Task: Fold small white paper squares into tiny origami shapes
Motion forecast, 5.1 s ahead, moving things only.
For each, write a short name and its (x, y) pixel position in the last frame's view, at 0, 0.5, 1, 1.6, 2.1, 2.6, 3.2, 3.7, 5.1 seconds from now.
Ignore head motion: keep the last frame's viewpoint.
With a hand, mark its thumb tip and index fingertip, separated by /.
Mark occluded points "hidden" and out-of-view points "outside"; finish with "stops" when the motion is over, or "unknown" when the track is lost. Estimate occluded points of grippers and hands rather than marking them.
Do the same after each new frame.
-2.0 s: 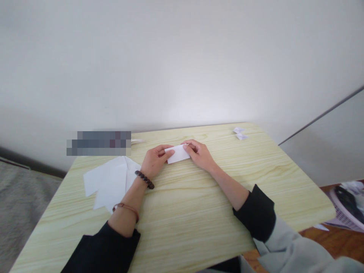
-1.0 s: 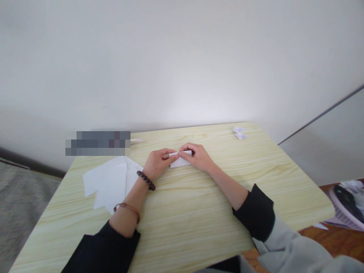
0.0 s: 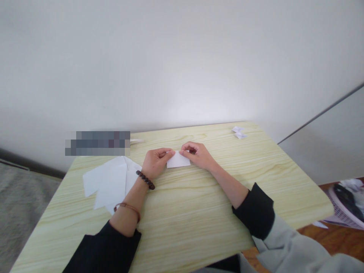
small folded white paper: (179, 159) (177, 155) (178, 159) (178, 161) (180, 156) (182, 151) (179, 157) (176, 153) (178, 154)
left hand: (176, 152)/(175, 153) (174, 149)/(173, 150) (177, 152)/(176, 153) (175, 153)/(177, 154) (174, 152)/(173, 153) (170, 150)/(170, 152) (175, 151)/(175, 154) (170, 148)/(169, 150) (177, 158)/(177, 149)
right hand: (180, 152)/(182, 153) (187, 144)/(189, 148) (179, 154)/(178, 156) (179, 154)/(176, 156) (182, 148)/(180, 151) (187, 144)/(185, 147) (184, 150)/(182, 153) (182, 149)/(182, 149) (184, 151)/(179, 151)

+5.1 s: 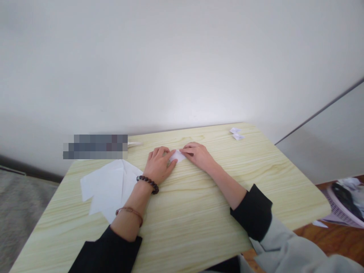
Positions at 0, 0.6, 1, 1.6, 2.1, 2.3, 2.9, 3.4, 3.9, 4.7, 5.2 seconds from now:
small folded white paper: (177, 156) (177, 157) (177, 156) (177, 157) (178, 155) (179, 155) (176, 158) (177, 163) (177, 166) (177, 161) (178, 160)
left hand: (176, 160)/(176, 151) (175, 160)/(177, 150) (175, 160)/(177, 150) (175, 159)/(177, 151) (176, 159)/(177, 151) (175, 159)/(177, 151) (175, 159)/(174, 151) (176, 156)/(176, 158) (177, 158)/(177, 159) (175, 154)/(176, 156) (175, 156)/(177, 155)
right hand: (182, 153)/(177, 153) (185, 154)/(177, 154) (185, 155)/(177, 154) (185, 155)/(178, 154) (186, 152)/(181, 153) (191, 149)/(188, 154) (182, 154)/(181, 153) (180, 158)/(181, 158) (180, 159)/(180, 161) (183, 154)/(180, 157) (183, 152)/(181, 155)

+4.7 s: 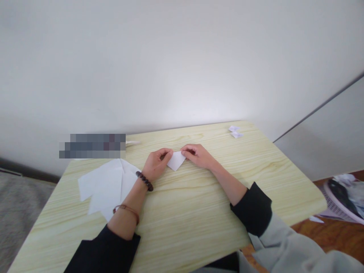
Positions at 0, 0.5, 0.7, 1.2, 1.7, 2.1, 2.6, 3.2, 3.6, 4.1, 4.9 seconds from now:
small folded white paper: (176, 160) (178, 160) (178, 159) (176, 152) (175, 150) (173, 147) (175, 148) stops
left hand: (174, 153)/(175, 155) (174, 155)/(176, 155) (175, 155)/(176, 155) (172, 150)/(169, 151) (173, 151)/(170, 146) (172, 150)/(171, 150) (176, 156)/(176, 158) (179, 158)/(178, 157) (179, 158)/(178, 158) (180, 158)/(177, 160) (179, 157)/(176, 156)
right hand: (182, 154)/(180, 156) (182, 152)/(180, 155) (183, 151)/(181, 152) (182, 153)/(181, 142) (181, 154)/(178, 153) (180, 155)/(178, 154) (181, 153)/(181, 154) (180, 153)/(182, 155) (179, 154)/(183, 154) (179, 155)/(183, 153) (180, 156)/(183, 142)

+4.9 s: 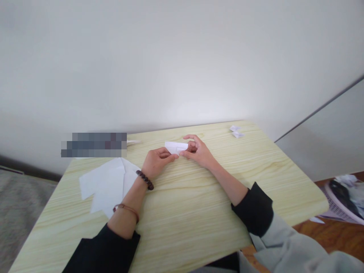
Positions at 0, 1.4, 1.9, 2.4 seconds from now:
right hand: (180, 155)/(183, 141) (180, 153)/(183, 153) (181, 151)/(188, 151) (180, 155)/(181, 155)

